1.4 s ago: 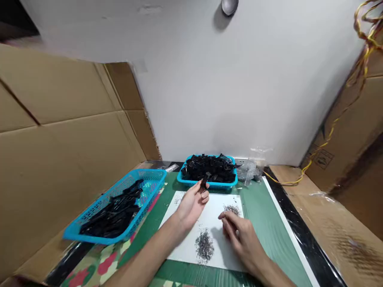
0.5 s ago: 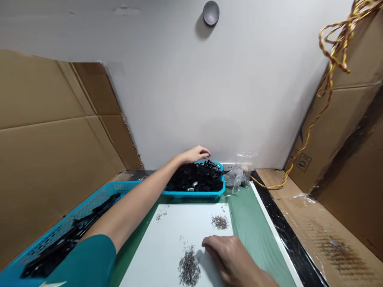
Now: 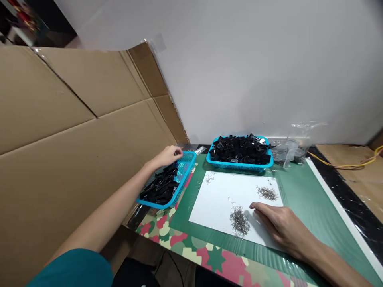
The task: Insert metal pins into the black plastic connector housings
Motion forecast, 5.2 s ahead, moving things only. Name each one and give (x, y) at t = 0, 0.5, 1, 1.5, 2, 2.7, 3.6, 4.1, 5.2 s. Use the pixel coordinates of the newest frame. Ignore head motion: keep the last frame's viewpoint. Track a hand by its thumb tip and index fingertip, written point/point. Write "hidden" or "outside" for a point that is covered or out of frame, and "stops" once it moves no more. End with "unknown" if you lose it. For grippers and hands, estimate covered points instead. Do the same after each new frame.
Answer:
black plastic connector housing: hidden hidden hidden (219, 161) (254, 184) (251, 183) (248, 184) (245, 187) (249, 188)
left hand: (186, 154)/(182, 157) (181, 172)/(177, 171) unknown
right hand: (260, 213)/(250, 212) (263, 210)/(253, 207) (286, 180)/(281, 182) (282, 183)/(280, 189) (280, 189)/(282, 194) (280, 189)/(280, 193) (283, 192)/(286, 199) (277, 192)/(277, 194) (261, 199)/(261, 203)

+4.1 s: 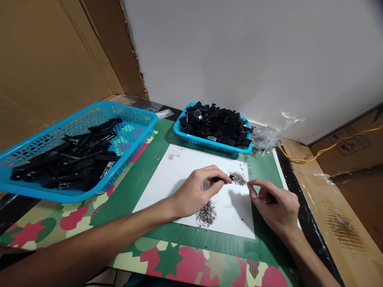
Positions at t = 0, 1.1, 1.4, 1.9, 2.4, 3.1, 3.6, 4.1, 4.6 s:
black plastic connector housing: (220, 179) (225, 179) (226, 181) (228, 187) (229, 188) (237, 199) stops
left hand: (225, 182)/(233, 185) (229, 192)/(231, 195) (229, 195)/(232, 199) (231, 195)/(229, 200) (229, 195)/(237, 193) (234, 207)/(236, 204) (234, 209)/(235, 204) (233, 209)/(234, 205) (232, 205)/(234, 202)
right hand: (252, 185)/(250, 187) (237, 193)/(232, 196) (238, 197)/(233, 198) (239, 199)/(232, 198) (245, 191)/(248, 198) (245, 203)/(255, 210) (244, 202)/(252, 208) (242, 200)/(252, 207) (240, 198)/(250, 209)

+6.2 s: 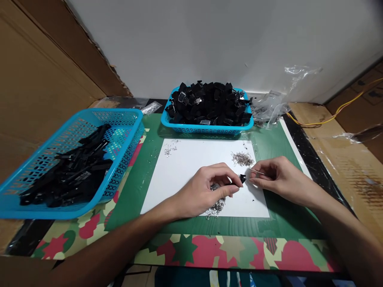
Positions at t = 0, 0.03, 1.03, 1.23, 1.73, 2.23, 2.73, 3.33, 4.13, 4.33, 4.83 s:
black plastic connector housing: (241, 179) (240, 179) (242, 183) (242, 182) (241, 182) (240, 181) (239, 181) (240, 180) (240, 181) (239, 181) (232, 166)
thin metal tool: (257, 171) (257, 172) (256, 178) (256, 178) (255, 177) (256, 174) (257, 160) (251, 168) (252, 171) (251, 170) (272, 151)
left hand: (240, 190)/(243, 189) (240, 190)/(243, 189) (242, 202)/(245, 201) (242, 203)/(245, 201) (241, 197)/(243, 193) (239, 193)/(240, 189) (240, 189)/(238, 186) (240, 188)/(238, 186) (239, 186)/(235, 185) (240, 184)/(235, 183) (228, 165)/(224, 164)
right hand: (248, 180)/(252, 186) (248, 180)/(252, 185) (248, 183)/(256, 187) (248, 183)/(257, 187) (246, 181)/(251, 186) (245, 179)/(246, 183) (259, 161)/(255, 164) (251, 162)/(256, 169) (251, 165)/(256, 174) (250, 167)/(255, 174) (266, 158)/(262, 167)

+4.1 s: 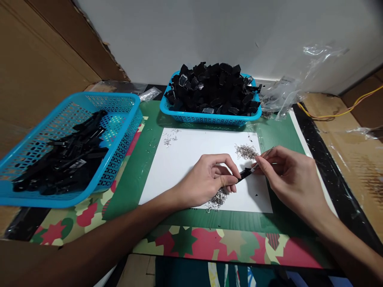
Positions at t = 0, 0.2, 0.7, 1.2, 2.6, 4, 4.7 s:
black plastic connector housing: (243, 175) (243, 175) (236, 159) (218, 146) (216, 147) (239, 197) (251, 203)
thin metal tool: (256, 164) (255, 164) (282, 143) hidden hidden (296, 187) (296, 191)
left hand: (242, 180)/(238, 178) (243, 178)/(237, 177) (231, 157)/(227, 156) (220, 153)/(213, 150) (218, 149)/(222, 140) (239, 174)/(238, 173) (246, 182)/(242, 179)
right hand: (256, 158)/(260, 167) (255, 160)/(259, 168) (274, 151)/(268, 160) (225, 181)/(227, 183) (238, 183)/(236, 188) (247, 185)/(249, 187) (246, 182)/(245, 184)

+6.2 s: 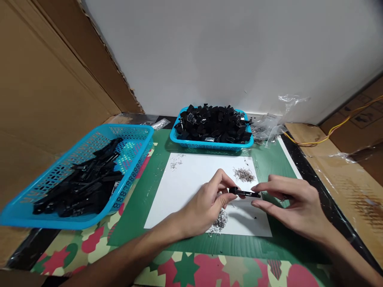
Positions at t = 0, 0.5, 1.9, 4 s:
left hand: (236, 193)/(233, 191) (234, 193)/(237, 190) (239, 200)/(239, 193) (164, 95)/(163, 104)
right hand: (254, 200)/(252, 192) (261, 186)/(241, 174) (243, 186)/(249, 195) (259, 184)/(247, 179)

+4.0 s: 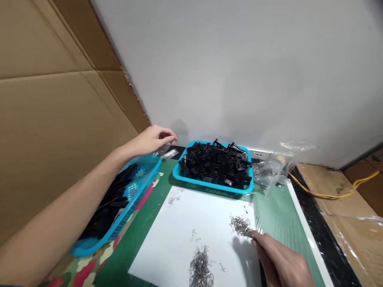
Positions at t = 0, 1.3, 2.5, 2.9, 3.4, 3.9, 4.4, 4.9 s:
black plastic connector housing: hidden (143, 157) (218, 231) (224, 246) (227, 264) (227, 261) (227, 249) (228, 281)
left hand: (176, 139)/(176, 144) (145, 164)/(150, 146) (224, 231)/(226, 227) (230, 249)/(238, 244) (236, 269)/(243, 264) (236, 264)/(241, 263) (233, 249)/(238, 246) (236, 267)/(233, 275)
right hand: (258, 250)/(245, 238) (232, 269)/(226, 269) (241, 257)/(247, 255) (240, 256)/(244, 255) (241, 254)/(243, 257) (239, 252)/(241, 253) (248, 251)/(250, 249) (244, 270)/(237, 265)

